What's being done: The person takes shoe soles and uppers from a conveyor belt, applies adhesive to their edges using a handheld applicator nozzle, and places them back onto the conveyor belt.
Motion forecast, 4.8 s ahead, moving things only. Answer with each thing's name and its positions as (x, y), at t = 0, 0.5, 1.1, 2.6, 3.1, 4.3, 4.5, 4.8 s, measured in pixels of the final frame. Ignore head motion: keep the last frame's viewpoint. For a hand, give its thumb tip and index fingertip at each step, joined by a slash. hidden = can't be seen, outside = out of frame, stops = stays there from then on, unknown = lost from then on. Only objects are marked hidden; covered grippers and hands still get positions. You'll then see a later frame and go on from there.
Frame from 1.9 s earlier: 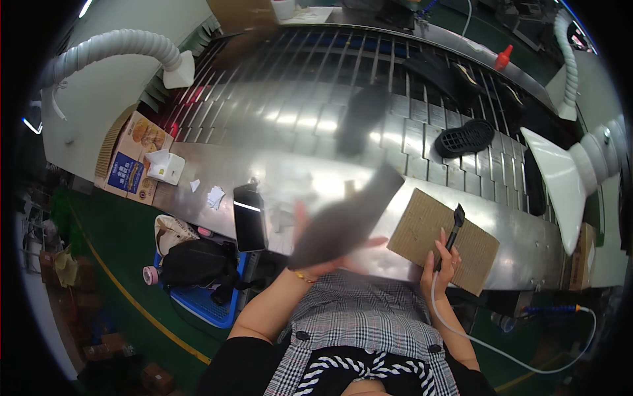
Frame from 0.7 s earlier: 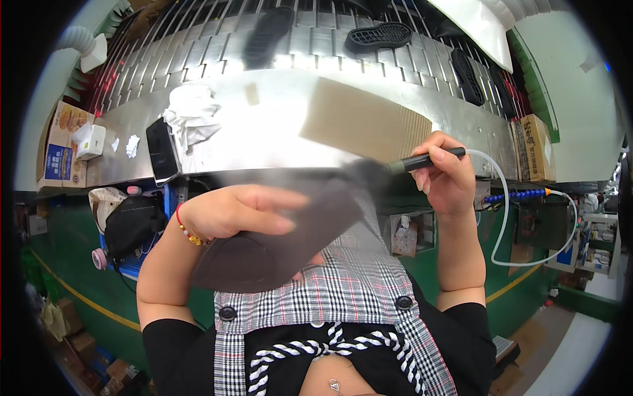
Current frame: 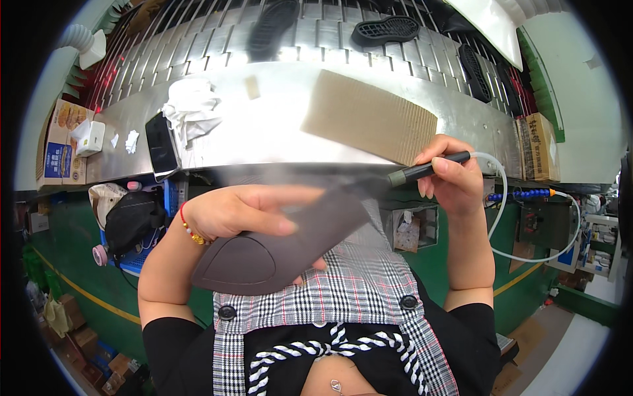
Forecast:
brown pointed shoe sole: (284, 243) (284, 241) (257, 179) (268, 140) (232, 130) (238, 117) (240, 117) (244, 125)
black glue applicator brush with hose: (415, 172) (416, 174) (408, 119) (252, 182) (246, 185) (280, 203) (281, 186) (280, 210)
left hand: (292, 227)/(328, 207) (292, 225)/(332, 204) (239, 138)/(276, 122) (319, 156)/(296, 116) (293, 136)/(258, 96) (212, 104)/(245, 87) (213, 97)/(244, 75) (205, 98)/(251, 76)
right hand: (437, 161)/(419, 162) (439, 166)/(420, 162) (435, 119)/(415, 117) (270, 235)/(269, 219) (267, 220)/(263, 203) (288, 215)/(275, 199) (295, 216)/(273, 205) (299, 221)/(278, 215)

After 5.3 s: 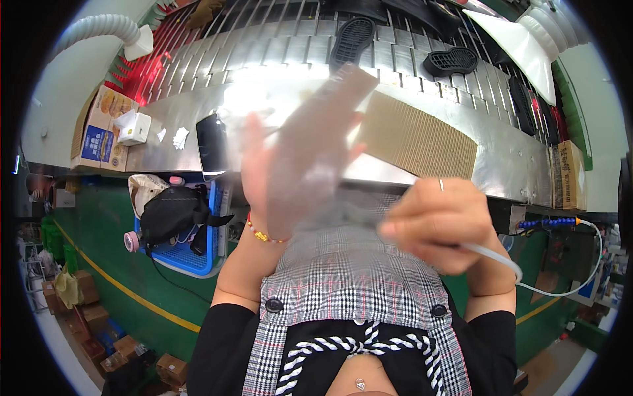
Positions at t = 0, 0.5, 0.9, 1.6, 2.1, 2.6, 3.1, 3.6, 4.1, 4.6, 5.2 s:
brown pointed shoe sole: (314, 150) (312, 155) (311, 160) (305, 145) (304, 118) (286, 100) (280, 47) stops
black glue applicator brush with hose: (386, 228) (414, 192) (431, 140) (434, 110) (403, 79) (413, 82) (423, 111) (421, 121) (448, 130) stops
brown suede boot upper: (202, 15) (202, 15) (202, 15) (202, 15) (202, 15) (202, 15) (234, 27) (226, 15) (349, 81) (489, 54) (489, 54)
right hand: (402, 237)/(391, 222) (432, 211)/(419, 193) (440, 170)/(430, 145) (456, 131)/(447, 106) (421, 100)/(412, 84) (426, 93)/(420, 83) (439, 121)/(434, 112) (413, 135)/(412, 127) (420, 153)/(436, 130) (423, 149)/(436, 129) (425, 148)/(435, 128)

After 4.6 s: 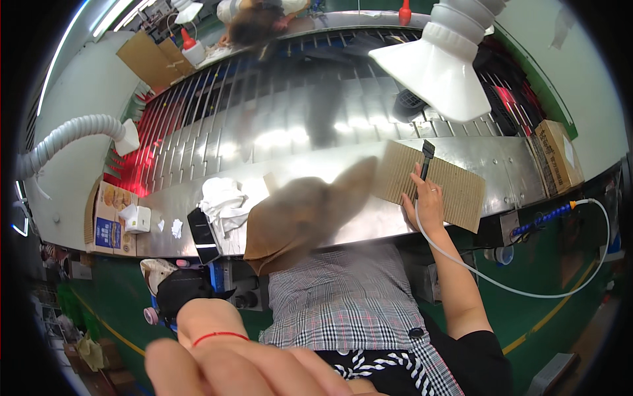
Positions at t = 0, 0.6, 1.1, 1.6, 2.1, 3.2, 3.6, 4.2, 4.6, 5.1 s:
black glue applicator brush with hose: (423, 170) (423, 169) (422, 168) (422, 181) (364, 225) (346, 218) stops
brown suede boot upper: (305, 213) (305, 213) (305, 213) (301, 219) (271, 284) (284, 287) (292, 292) stops
right hand: (407, 198)/(414, 176) (408, 197)/(413, 175) (406, 195)/(412, 174) (416, 202)/(416, 184) (371, 228)/(368, 218) (343, 211)/(347, 214) (336, 215)/(340, 216) stops

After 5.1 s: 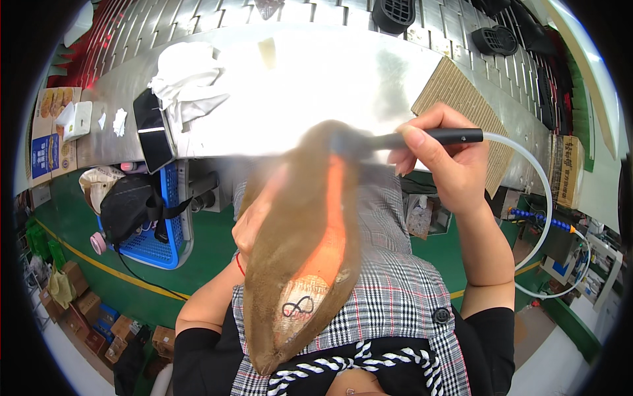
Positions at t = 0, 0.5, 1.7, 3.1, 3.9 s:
black glue applicator brush with hose: (408, 140) (406, 136) (410, 173) (415, 274) (409, 268)
brown suede boot upper: (303, 247) (303, 247) (304, 246) (299, 257) (304, 262)
left hand: (297, 214)/(282, 178) (301, 212)/(281, 176) (302, 209)/(281, 173) (307, 205)/(290, 162) (309, 201)/(295, 156)
right hand: (408, 132)/(404, 136) (409, 128)/(401, 130) (420, 167)/(409, 164) (417, 292)/(421, 261) (424, 282)/(421, 253)

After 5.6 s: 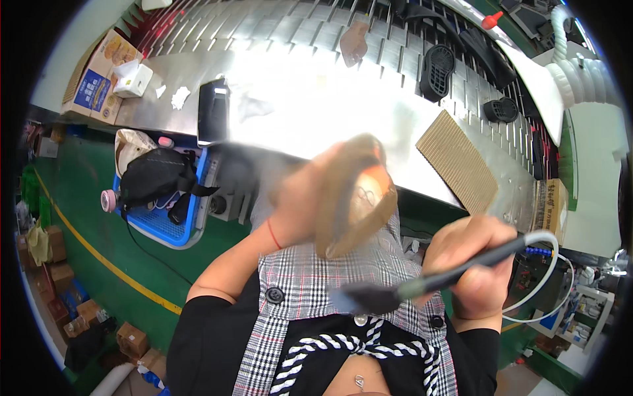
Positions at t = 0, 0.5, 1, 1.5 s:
black glue applicator brush with hose: (430, 283) (489, 91) (526, 75) (532, 93)
brown suede boot upper: (351, 198) (328, 142) (359, 159) (363, 167)
left hand: (361, 194)/(366, 155) (313, 106)/(337, 87) (348, 168)/(374, 113) (354, 179)/(378, 141)
right hand: (472, 272)/(447, 247) (525, 100)/(497, 87) (545, 69)/(517, 58) (553, 97)/(531, 86)

